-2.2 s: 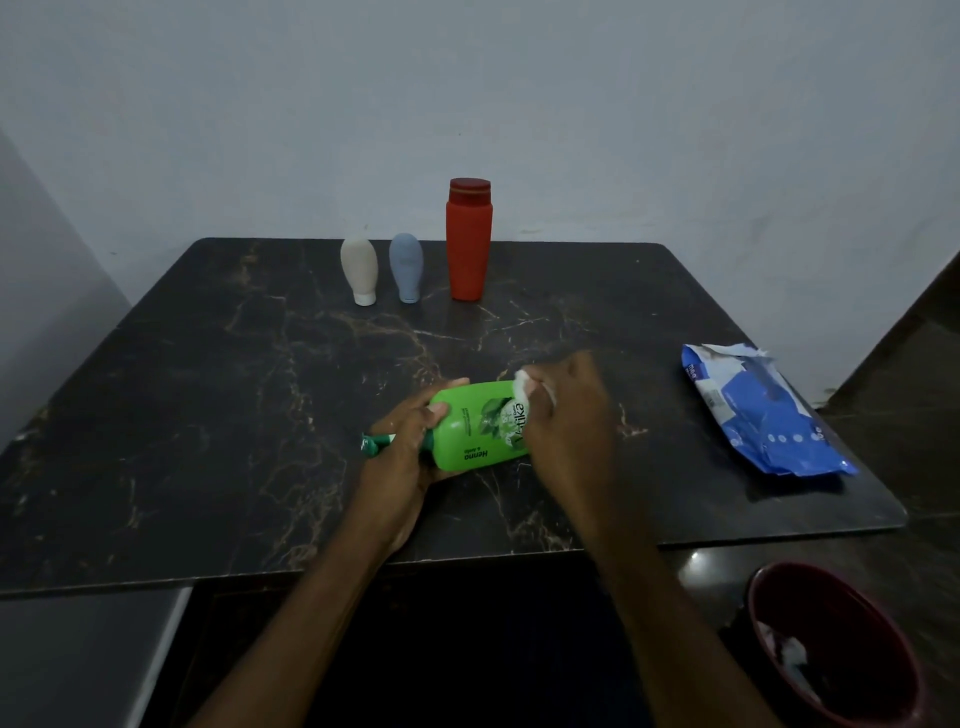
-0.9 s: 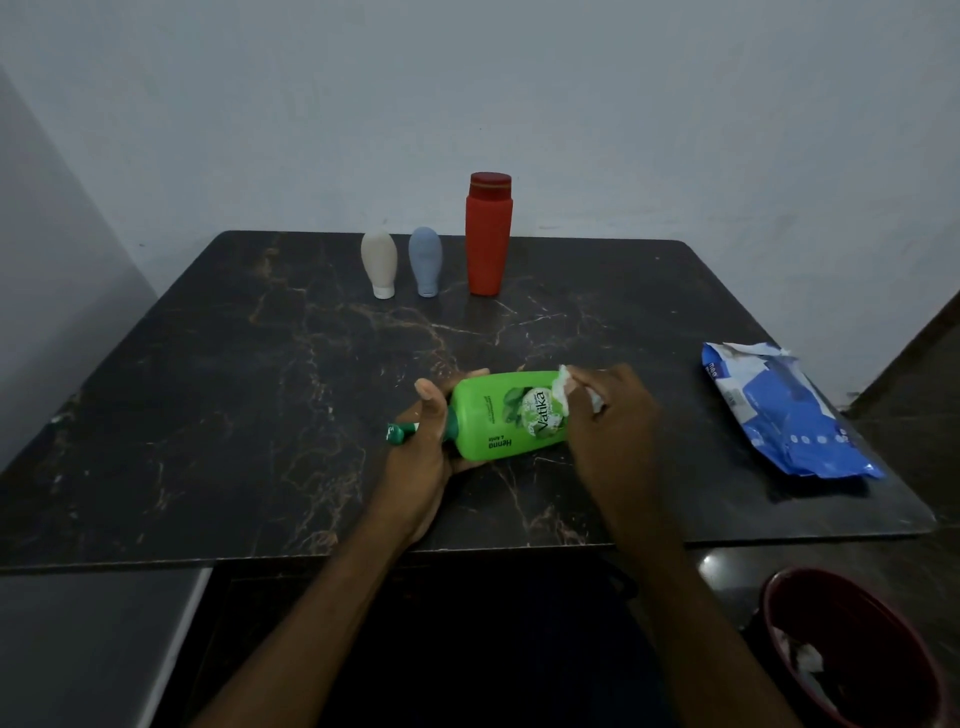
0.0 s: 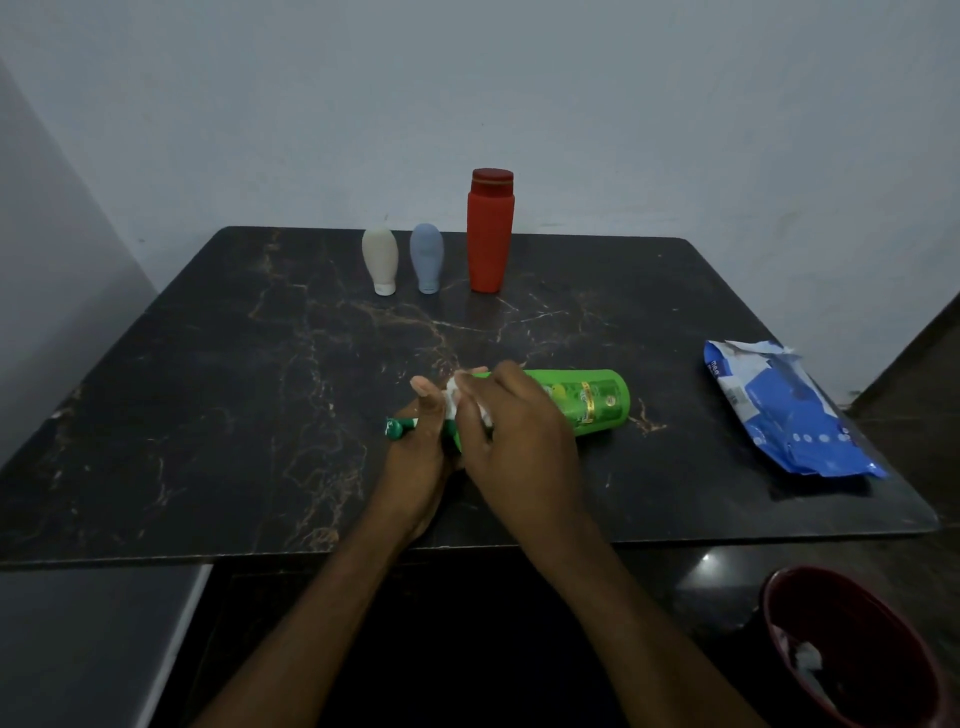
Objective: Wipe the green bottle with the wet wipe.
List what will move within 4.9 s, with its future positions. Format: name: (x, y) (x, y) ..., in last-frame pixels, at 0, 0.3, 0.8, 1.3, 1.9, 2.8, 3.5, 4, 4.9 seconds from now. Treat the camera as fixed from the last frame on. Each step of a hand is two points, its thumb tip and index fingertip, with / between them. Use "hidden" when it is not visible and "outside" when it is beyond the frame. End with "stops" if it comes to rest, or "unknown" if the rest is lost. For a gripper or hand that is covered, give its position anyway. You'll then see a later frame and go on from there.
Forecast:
green pump bottle: (543, 401) (528, 407) (527, 408) (531, 404) (528, 400) (523, 402) stops
white wet wipe: (456, 396) (456, 447) (582, 403) (508, 423) (615, 404) (568, 409) (568, 414) (490, 438) (621, 406)
left hand: (427, 378)/(490, 394) (428, 376)/(486, 378) (431, 375)/(481, 377) (438, 375)/(486, 376) (481, 407)/(468, 389) (441, 430)/(438, 397) (446, 434)/(443, 403) (444, 434)/(443, 405) (445, 449)/(443, 414)
right hand: (467, 391)/(461, 373) (476, 455)/(469, 423) (596, 405)/(586, 394) (522, 420)/(514, 396) (622, 398)/(625, 381) (580, 404)/(580, 385) (583, 412)/(584, 392) (509, 436)/(495, 412) (634, 400)/(635, 393)

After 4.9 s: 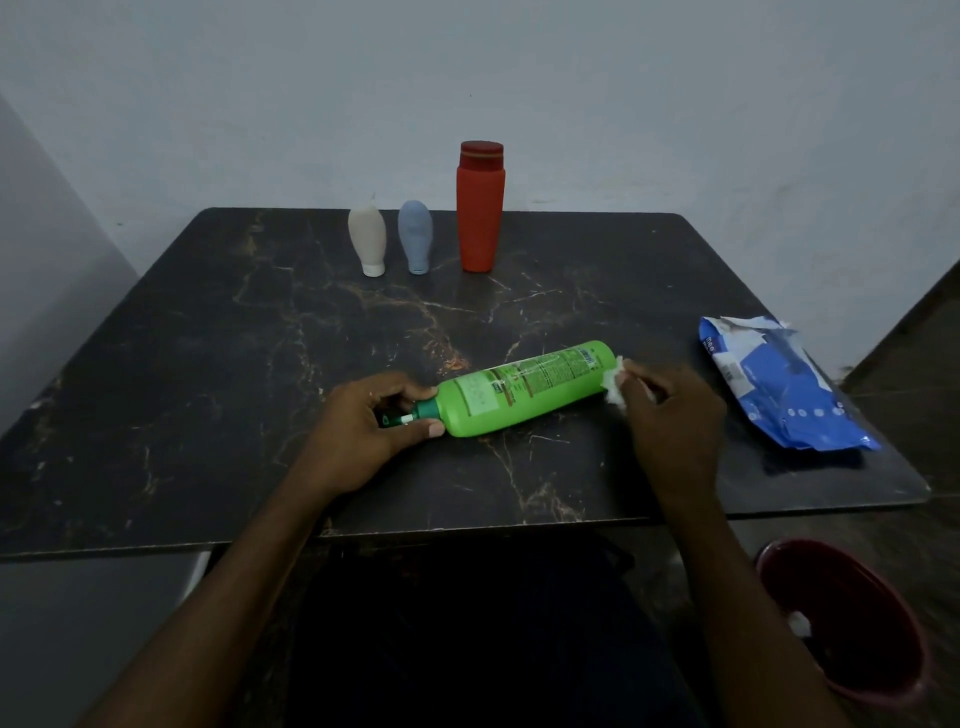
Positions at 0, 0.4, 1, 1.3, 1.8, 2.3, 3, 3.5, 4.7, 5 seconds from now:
white wet wipe: (615, 384) (554, 403) (583, 387) (545, 397) (516, 404) (511, 403) (553, 394) (520, 392) (611, 354) (619, 375)
left hand: (437, 431)/(434, 396) (437, 434)/(430, 402) (435, 433)/(431, 400) (438, 433)/(431, 402) (439, 433)/(432, 404) (441, 435)/(430, 408) (440, 435)/(430, 410) (439, 434)/(430, 410) (442, 435)/(433, 408) (458, 425)/(436, 390)
right hand: (628, 378)/(629, 371) (563, 394)/(561, 386) (596, 383)/(595, 373) (558, 395)/(556, 378) (529, 400)/(527, 383) (517, 394)/(514, 383) (561, 383)/(561, 379) (531, 378)/(526, 377) (613, 344)/(609, 343) (625, 368)/(619, 357)

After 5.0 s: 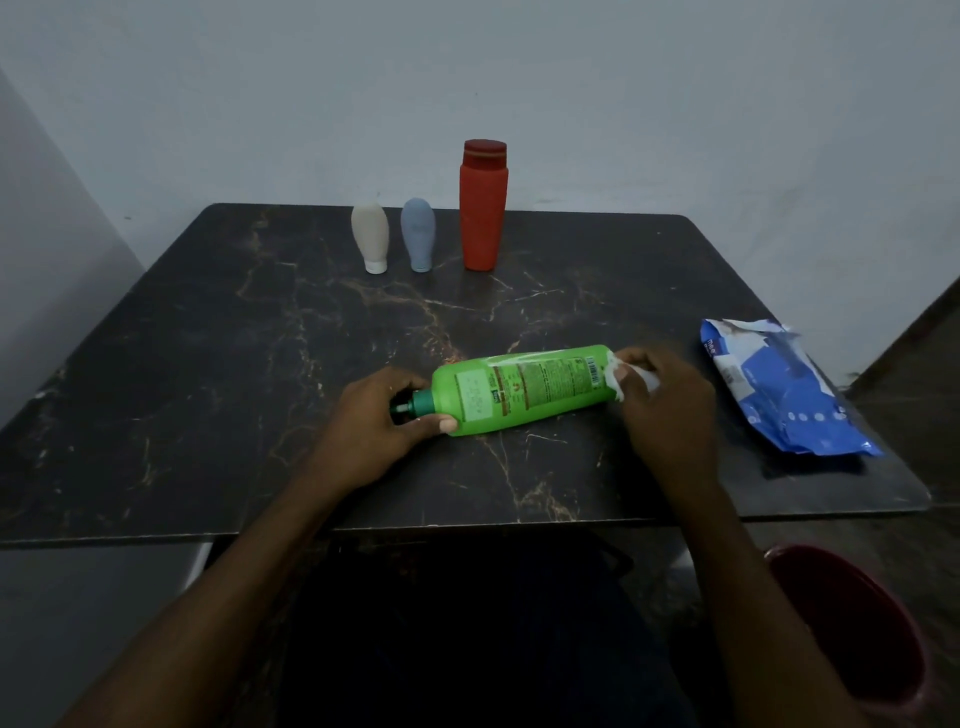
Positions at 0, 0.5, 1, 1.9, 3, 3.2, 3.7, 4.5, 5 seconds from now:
green pump bottle: (516, 389) (518, 386) (521, 386) (520, 380) (520, 386) (536, 385) (517, 385) stops
white wet wipe: (618, 375) (613, 362) (622, 367) (475, 400) (484, 372) (451, 388) (531, 377) (566, 380) (607, 379)
left hand: (455, 423)/(434, 387) (443, 422)/(431, 401) (444, 424)/(425, 404) (442, 428)/(427, 403) (443, 430)/(434, 400) (434, 431)/(428, 408) (440, 429)/(429, 401) stops
right hand: (624, 369)/(618, 358) (619, 353)/(615, 351) (635, 358)/(633, 348) (485, 392)/(481, 380) (492, 360)/(486, 351) (458, 376)/(453, 366) (536, 367)/(536, 356) (574, 373)/(575, 373) (618, 370)/(618, 363)

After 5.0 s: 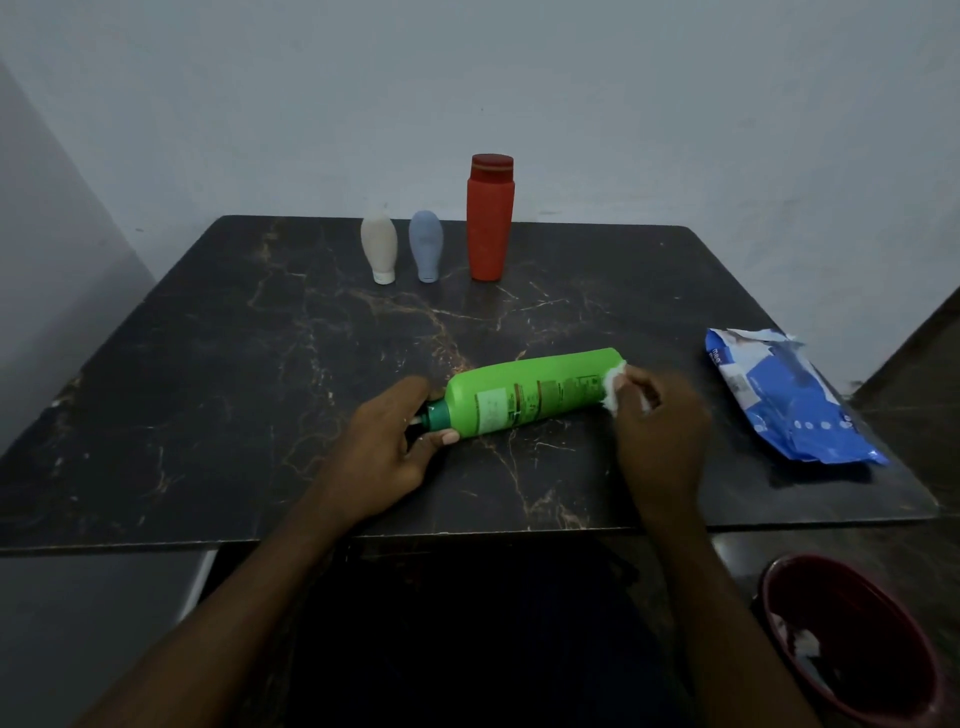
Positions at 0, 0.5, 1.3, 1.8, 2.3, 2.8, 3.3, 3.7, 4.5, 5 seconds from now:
green pump bottle: (528, 392) (533, 401) (533, 404) (532, 407) (555, 395) (536, 398) (533, 398) (517, 363) (477, 340) (476, 349)
white wet wipe: (614, 387) (630, 372) (615, 375) (606, 375) (462, 412) (631, 376) (609, 372) (593, 375) (568, 358) (566, 276)
left hand: (454, 432)/(436, 410) (448, 440)/(454, 406) (429, 446)/(457, 403) (434, 443)/(454, 403) (440, 449)/(454, 421) (452, 440)/(457, 403) (455, 437)/(457, 400) (450, 360)/(420, 313) (517, 355)/(471, 258) (511, 359)/(500, 290)
right hand: (625, 379)/(625, 371) (640, 362)/(641, 350) (625, 368)/(620, 359) (604, 365)/(609, 369) (467, 393)/(464, 400) (648, 370)/(645, 360) (619, 364)/(613, 351) (601, 364)/(590, 362) (573, 346)/(564, 337) (589, 272)/(592, 256)

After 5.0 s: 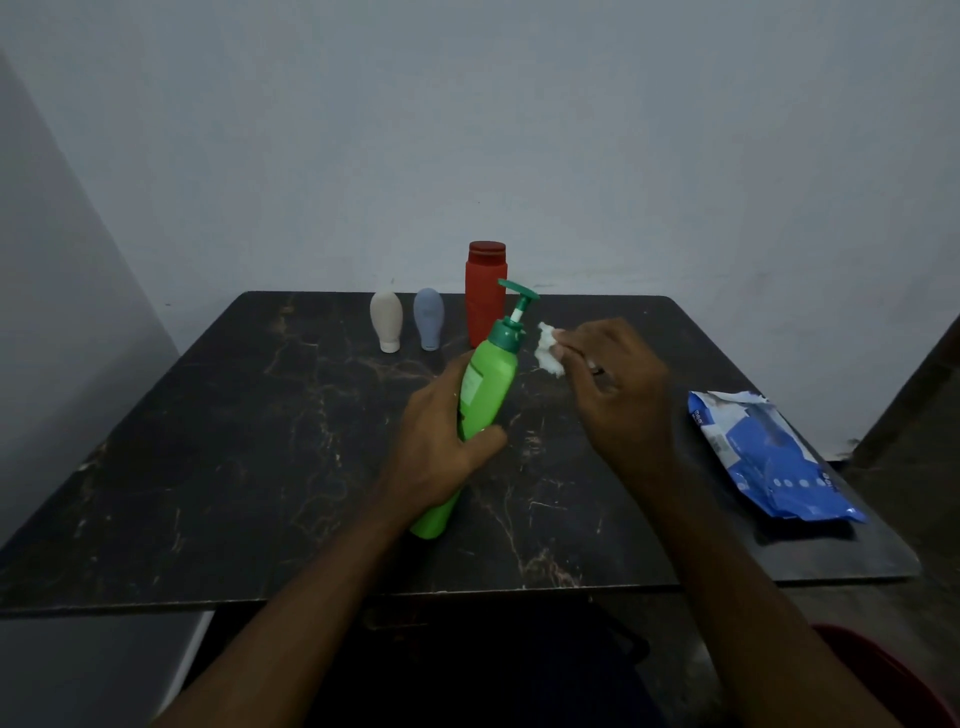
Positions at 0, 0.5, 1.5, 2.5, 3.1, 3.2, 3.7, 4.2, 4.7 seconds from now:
green pump bottle: (471, 414) (478, 424) (481, 434) (466, 427) (434, 436) (429, 432) (419, 431) (417, 434) (411, 432)
white wet wipe: (549, 350) (539, 351) (537, 403) (539, 372) (577, 377) (545, 390) (530, 423) (560, 413) (518, 455)
left hand: (503, 423)/(493, 361) (509, 425)/(501, 355) (521, 465)/(504, 372) (489, 458)/(477, 365) (461, 462)/(451, 386) (461, 453)/(442, 383) (447, 450)/(419, 381) (451, 451)/(420, 383) (447, 452)/(413, 380)
right hand: (568, 347)/(570, 333) (556, 351)/(552, 339) (557, 422)/(550, 388) (537, 383)/(525, 356) (589, 380)/(582, 356) (559, 387)/(550, 366) (542, 418)/(534, 401) (588, 406)/(579, 392) (517, 435)/(521, 412)

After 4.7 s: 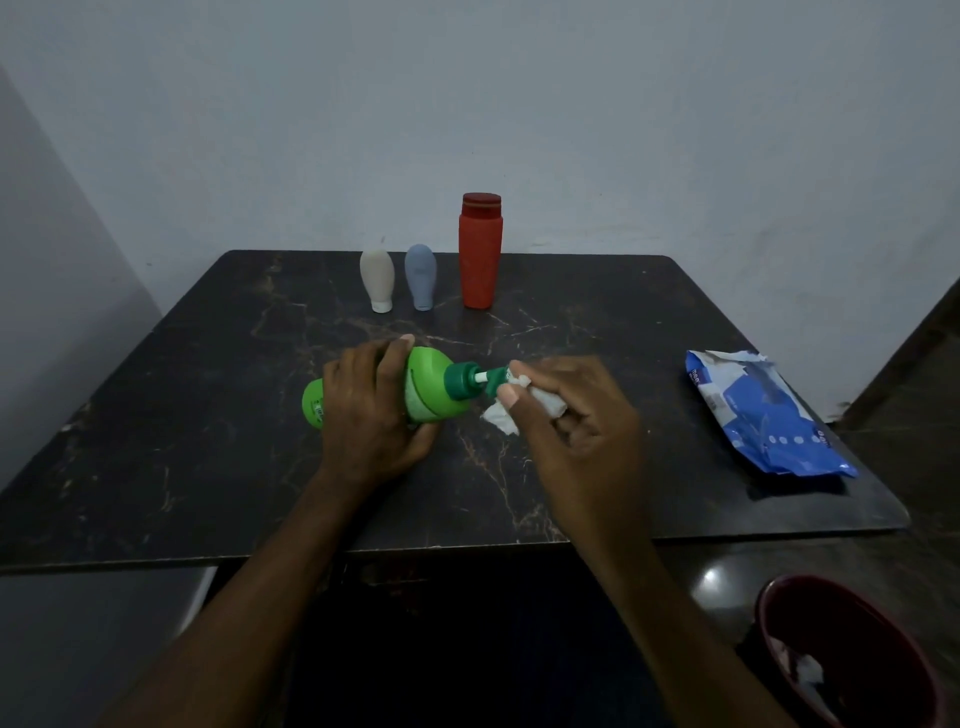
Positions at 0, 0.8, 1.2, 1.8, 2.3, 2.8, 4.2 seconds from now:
green pump bottle: (403, 390) (407, 392) (409, 392) (411, 395) (413, 394) (345, 328) (407, 392)
white wet wipe: (513, 410) (517, 424) (537, 408) (541, 405) (532, 404) (571, 397) (511, 430)
left hand: (440, 411)/(404, 337) (441, 413)/(409, 341) (445, 410)/(411, 340) (449, 411)/(416, 343) (447, 409)/(418, 341) (356, 269)/(330, 286) (400, 345)/(404, 359)
right hand: (512, 389)/(517, 365) (518, 397)/(517, 382) (527, 388)/(532, 385) (529, 381)/(538, 382) (522, 381)/(529, 384) (576, 382)/(579, 359) (508, 415)/(513, 421)

